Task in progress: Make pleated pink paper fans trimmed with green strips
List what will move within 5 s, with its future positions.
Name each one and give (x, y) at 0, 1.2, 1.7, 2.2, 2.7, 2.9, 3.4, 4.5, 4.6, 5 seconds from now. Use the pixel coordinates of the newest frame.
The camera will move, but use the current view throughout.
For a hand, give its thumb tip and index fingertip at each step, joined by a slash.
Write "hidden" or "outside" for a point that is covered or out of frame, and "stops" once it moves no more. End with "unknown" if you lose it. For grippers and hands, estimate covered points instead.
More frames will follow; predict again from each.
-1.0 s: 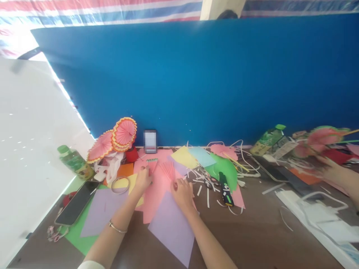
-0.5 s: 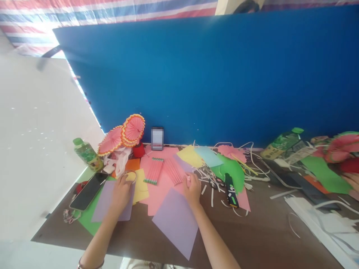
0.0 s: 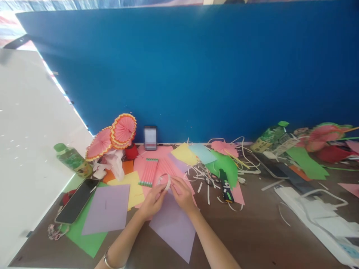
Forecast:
roll of white tape: (164, 183) (168, 194) (155, 191) (149, 191) (148, 194) stops
black and yellow utility knife: (225, 186) (224, 182) (220, 181) (175, 202) (170, 203) stops
left hand: (166, 191)/(171, 185) (161, 189)/(166, 185) (149, 180)/(153, 177) (146, 180)/(148, 190) (147, 181)/(148, 191) (147, 182)/(146, 192) (147, 182)/(144, 192) (148, 179)/(145, 193) stops
right hand: (173, 185)/(169, 178) (221, 186)/(228, 186) (219, 189)/(216, 188) (179, 208)/(179, 207) (174, 208)/(174, 206) (175, 209)/(174, 206) (175, 208)/(175, 206) (174, 210)/(173, 207) (174, 210)/(173, 209) (175, 211)/(173, 210)

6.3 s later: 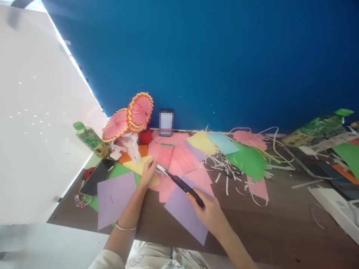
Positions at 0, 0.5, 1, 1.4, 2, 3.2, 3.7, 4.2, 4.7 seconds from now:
roll of white tape: (161, 170) (161, 172) (161, 172) (161, 172) hidden (155, 169) stops
black and yellow utility knife: (187, 189) (187, 187) (186, 187) (186, 187) (185, 187) (179, 186) (179, 188) (176, 188) (177, 186)
right hand: (191, 197)/(190, 194) (190, 193)/(189, 192) (190, 193)/(189, 193) (190, 193)/(188, 188) (189, 193)/(187, 190) (185, 194)/(182, 187) stops

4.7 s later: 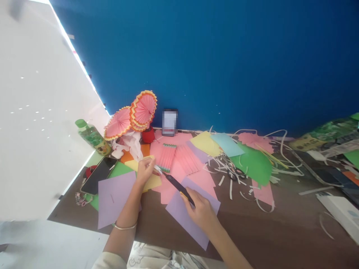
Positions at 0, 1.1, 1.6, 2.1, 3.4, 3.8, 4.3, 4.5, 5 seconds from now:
roll of white tape: (156, 170) (152, 166) (166, 172) (183, 178) (176, 167) (174, 160) (179, 170) (179, 175) (183, 170)
black and yellow utility knife: (179, 188) (188, 192) (203, 189) (195, 168) (204, 193) (247, 188) (248, 181) (252, 190) (252, 190)
left hand: (156, 159)/(153, 168) (149, 155)/(147, 164) unknown
right hand: (186, 196)/(184, 189) (196, 200)/(194, 194) (209, 196)/(202, 193) (200, 176)/(195, 169) (206, 203)/(205, 196) (246, 202)/(248, 190) (235, 190)/(240, 180) (193, 187)/(188, 178) (195, 168)/(192, 168)

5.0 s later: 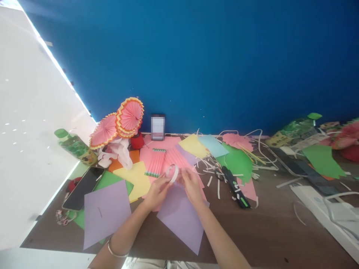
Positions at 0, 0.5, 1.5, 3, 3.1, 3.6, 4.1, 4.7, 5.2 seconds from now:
roll of white tape: (172, 174) (168, 176) (166, 173) (155, 171) (150, 170) (154, 170) (138, 166) (142, 165) (143, 159)
strip of white tape: hidden hidden (184, 175) (173, 191) (174, 193) (176, 193) (178, 192) (176, 197) (190, 202)
left hand: (172, 184)/(176, 183) (171, 184)/(176, 183) (170, 186)/(175, 185) (160, 179)/(164, 173) (156, 176)/(160, 171) (151, 168)/(154, 160) (137, 161)/(140, 159) (144, 161)/(144, 161) (150, 165)/(149, 162)
right hand: (182, 171)/(180, 171) (177, 185)/(171, 180) (194, 175)/(192, 177) (177, 197)/(180, 198) (182, 203)/(186, 202) (185, 203)/(187, 202) (190, 204)/(194, 203) (184, 209)/(188, 209) (195, 210)/(200, 212)

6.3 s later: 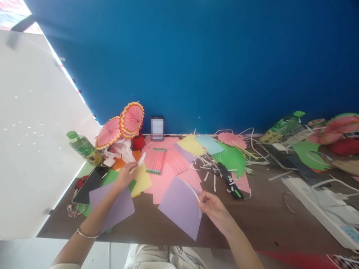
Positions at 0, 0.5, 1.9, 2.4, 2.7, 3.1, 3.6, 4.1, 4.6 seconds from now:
roll of white tape: (141, 161) (148, 165) (145, 161) stops
pleated pink paper with green trim: (156, 161) (156, 161) (169, 160) (168, 163) (168, 163) (170, 163) (172, 166) stops
strip of white tape: (194, 191) (200, 194) (178, 160) (172, 165) (171, 164) (172, 164) (174, 164) (177, 161) (178, 161)
left hand: (138, 170)/(140, 166) (152, 165)/(150, 160) (172, 176)/(173, 165) (174, 184)/(176, 169) (174, 184)/(176, 173) (172, 179)/(175, 170) (174, 180)/(176, 169) stops
right hand: (199, 202)/(202, 205) (201, 202)/(205, 205) (173, 172)/(174, 171) (170, 176)/(170, 174) (170, 176)/(170, 174) (171, 176)/(171, 174) (172, 173)/(176, 167) (174, 171)/(179, 166) (175, 171)/(178, 166)

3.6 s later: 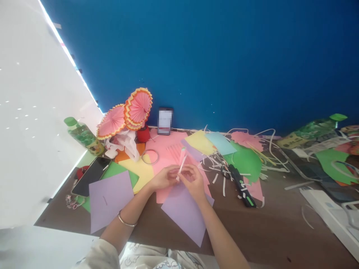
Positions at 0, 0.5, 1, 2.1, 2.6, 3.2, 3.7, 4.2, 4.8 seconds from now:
pleated pink paper with green trim: (181, 165) (182, 166) (183, 167) (183, 171) (186, 166) (184, 170) (184, 170) (187, 173) (188, 175)
strip of white tape: (182, 163) (186, 160) (187, 160) (185, 167) (185, 167) (184, 167) (183, 168) (186, 171) (189, 173)
left hand: (182, 182)/(185, 168) (182, 184)/(183, 169) (183, 185)/(184, 168) (181, 184)/(189, 175) (179, 181)/(191, 173) (182, 182)/(190, 171) (184, 181)/(186, 168) (186, 185)/(181, 173) (188, 187)/(180, 180)
right hand: (180, 173)/(184, 167) (182, 171)/(188, 166) (182, 171)/(186, 165) (186, 169)/(189, 166) (191, 169)/(193, 161) (194, 173)/(198, 173) (198, 168)/(194, 167) (198, 162)/(198, 155) (197, 157)/(198, 153)

